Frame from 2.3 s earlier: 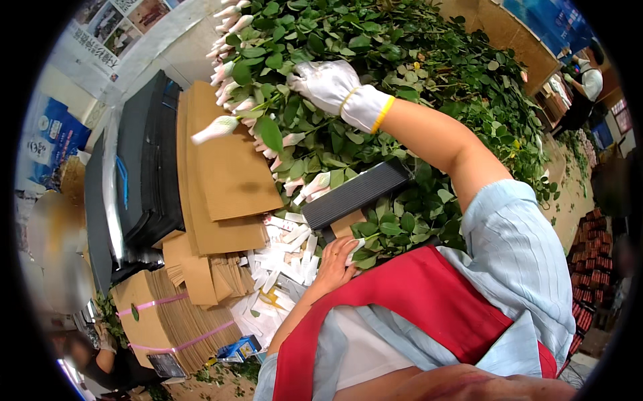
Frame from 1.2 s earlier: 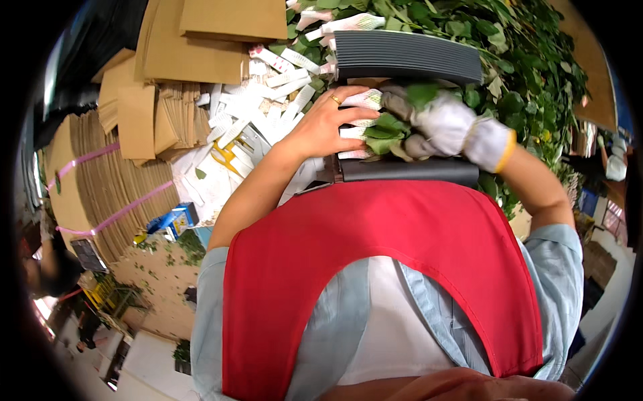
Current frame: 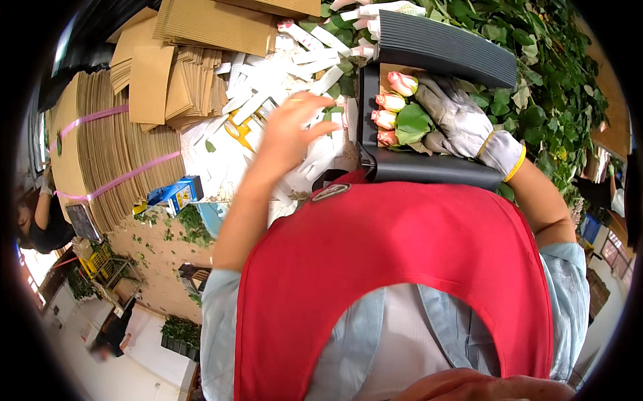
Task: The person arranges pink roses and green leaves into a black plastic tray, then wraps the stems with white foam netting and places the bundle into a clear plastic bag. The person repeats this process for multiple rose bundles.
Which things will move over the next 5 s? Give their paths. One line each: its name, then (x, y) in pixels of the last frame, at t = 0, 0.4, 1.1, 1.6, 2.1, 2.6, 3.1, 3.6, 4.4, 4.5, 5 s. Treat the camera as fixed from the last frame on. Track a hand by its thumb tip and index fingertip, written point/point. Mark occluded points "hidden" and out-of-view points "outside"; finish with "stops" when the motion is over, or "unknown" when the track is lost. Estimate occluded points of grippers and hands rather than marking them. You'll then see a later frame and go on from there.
pink rose with leafy stem: (414, 87) (417, 85) (412, 88) (398, 92) (409, 107) (405, 104) (411, 107) hidden hidden hidden (401, 93)
bunch of pink roses: (407, 122) (404, 121) (395, 126) (400, 137) (412, 129) (408, 126) (413, 131) stops
pink rose with leafy stem: hidden hidden hidden hidden hidden hidden hidden (434, 111) (478, 102) (413, 76) (401, 77)
white foam net sleeve: hidden hidden hidden hidden hidden hidden hidden (404, 103) (399, 106) (403, 109) (383, 101)
left hand: (334, 126)/(334, 107) (390, 129)/(396, 115) (385, 149)/(391, 128) (387, 135)/(400, 110) (379, 121)/(395, 104) (378, 118)/(391, 91) (385, 119)/(400, 94) (380, 114)/(398, 88) (391, 107)/(405, 93) (389, 111)/(405, 92) (376, 107)/(387, 87)
right hand: (431, 127)/(408, 82) (433, 147)/(430, 139) (414, 115)/(414, 109) (420, 100)/(425, 93) (497, 2)/outside outside unknown

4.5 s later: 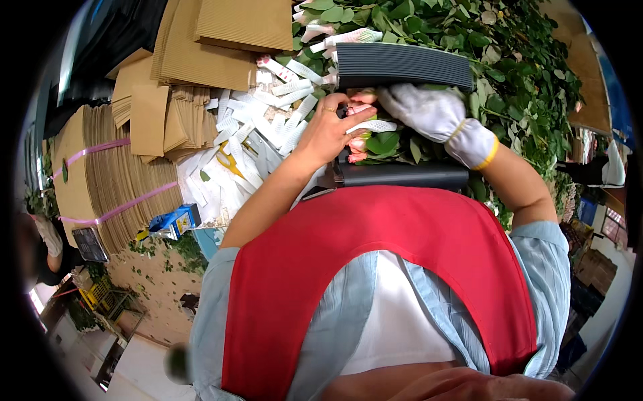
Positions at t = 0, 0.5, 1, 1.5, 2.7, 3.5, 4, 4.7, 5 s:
bunch of pink roses: (380, 143) (380, 147) (377, 146) (374, 148) (377, 118) (375, 140) stops
white foam net sleeve: (373, 126) (354, 122) hidden hidden hidden hidden hidden hidden hidden
left hand: (360, 130)/(372, 111) (348, 128)/(356, 109) (361, 138)/(364, 111) (361, 139)/(359, 106) (357, 124)/(354, 91) (371, 133)/(368, 102) (372, 133)/(369, 102) (371, 148)/(371, 121) (367, 150)/(370, 121)
right hand: (401, 107)/(392, 91) (398, 113)/(379, 92) (392, 118)/(379, 92) (380, 113)/(387, 108) (442, 259)/(420, 231) (406, 141)/(400, 134) (406, 150)/(404, 140) (402, 150)/(402, 139) (384, 157)/(386, 149)

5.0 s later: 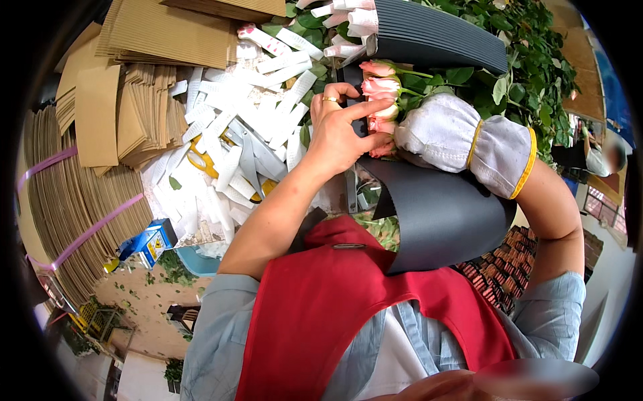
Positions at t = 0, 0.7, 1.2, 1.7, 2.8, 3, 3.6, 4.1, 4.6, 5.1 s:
bunch of pink roses: (388, 126) (388, 130) (398, 129) (370, 81) hidden hidden hidden hidden hidden hidden
black corrugated wrapping sheet: (442, 211) (442, 211) (442, 211) (457, 103) (412, 113) (422, 130) (439, 105) stops
small brown cardboard piece: (97, 115) (97, 115) (97, 115) (97, 115) (98, 144) (152, 125) (403, 111) (410, 126) (389, 108) (385, 112)
left hand: (379, 138)/(385, 103) (381, 142)/(379, 105) (379, 140)/(380, 100) (368, 125)/(373, 100) (387, 41)/(375, 5) (392, 38)/(388, 17) (348, 63)/(333, 73) (380, 144)/(407, 82) (365, 161)/(380, 150) (359, 152)/(374, 144)
right hand: (405, 146)/(406, 137) (404, 139)/(409, 127) (475, 134)/(459, 102) (445, 179)/(422, 137) (116, 114)/(103, 108) (157, 122)/(130, 112) (419, 100)/(422, 104) (415, 104)/(425, 110) unknown

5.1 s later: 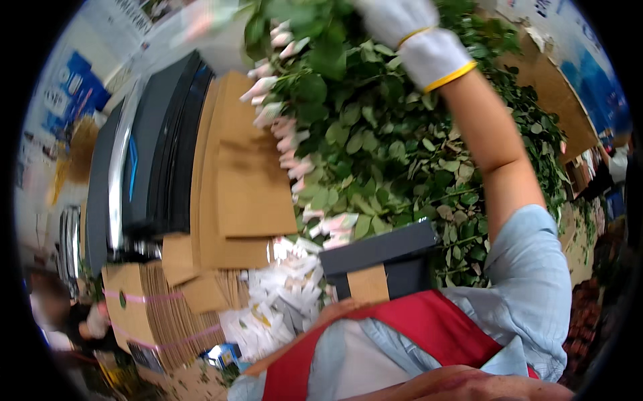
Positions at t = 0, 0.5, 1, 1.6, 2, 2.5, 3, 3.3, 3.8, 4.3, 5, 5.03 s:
small brown cardboard piece: (369, 286) (370, 282) (373, 285) (366, 298) (366, 298) (366, 298) (366, 298) (366, 298) (376, 283) (364, 307) (358, 284) (358, 284)
bunch of three pink roses: (296, 25) (312, 101) outside (325, 267) (315, 260) (326, 236) (301, 243) (349, 187) (521, 296) (388, 299) (389, 282) (388, 282)
white foam net sleeve: hidden hidden hidden (294, 264) (269, 312) (266, 301) hidden hidden hidden hidden hidden hidden
pair of white foam net sleeves: hidden (263, 112) (285, 180) (323, 281) (328, 273) (348, 241) (262, 337) (244, 372) hidden hidden hidden hidden
left hand: (357, 312)/(368, 304) (361, 309)/(372, 302) (372, 311)/(373, 308) (257, 340)/(275, 301) (254, 324)/(265, 298) (267, 312)/(259, 298) (275, 352)/(235, 318) (237, 374)/(231, 368) (372, 299)/(385, 279) (366, 309)/(373, 295) (365, 315)/(375, 310) (365, 315)/(375, 309)
right hand: (371, 4)/outside (351, 87)/(331, 69) unknown

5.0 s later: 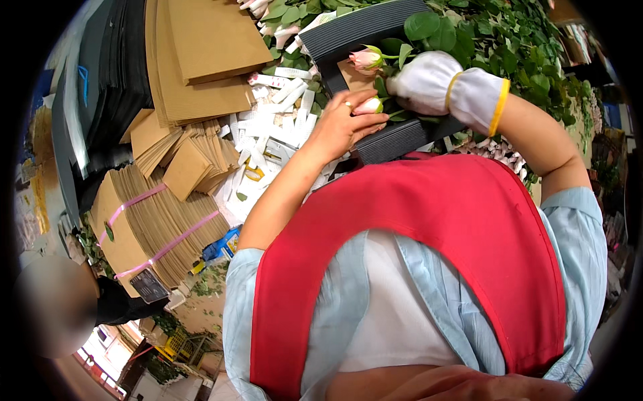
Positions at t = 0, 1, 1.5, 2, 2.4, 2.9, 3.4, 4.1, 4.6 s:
bunch of three pink roses: (392, 80) (386, 103) (396, 92) (388, 83) (385, 92) (409, 95) (399, 95) (395, 91) (401, 93)
left hand: (375, 130)/(385, 116) (369, 117)/(369, 87) (354, 99)/(355, 88) (348, 96)/(346, 87) (342, 100)/(340, 91) (361, 105)/(363, 94) (371, 118)/(362, 87) (358, 114)/(345, 84) (363, 107)/(356, 80)
right hand: (409, 92)/(406, 87) (375, 79)/(376, 73) (500, 91)/(496, 68) (473, 78)/(485, 66) (497, 69)/(494, 58) (471, 69)/(469, 56) outside outside outside

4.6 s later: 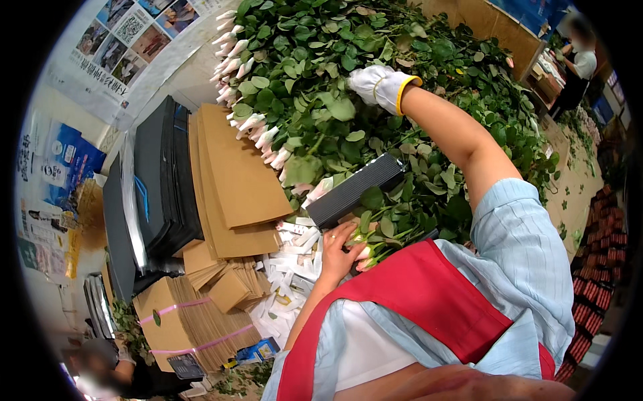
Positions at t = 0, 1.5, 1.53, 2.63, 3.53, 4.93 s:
bunch of three pink roses: (387, 233) (390, 234) (389, 235) (381, 244) stops
pair of pink roses with leaves: (316, 115) (433, 28) (437, 30) (384, 211) (364, 212) (363, 218)
left hand: (362, 245)/(354, 226) (362, 237)/(357, 216) (362, 237)/(356, 217) (356, 227)/(359, 217) (352, 236)/(353, 222) (355, 253)/(344, 234)
right hand: (372, 93)/(365, 85) (435, 26)/(426, 17) (442, 30)/(431, 20) (393, 210)/(391, 206) (375, 209)/(368, 204) (391, 240)/(386, 232)

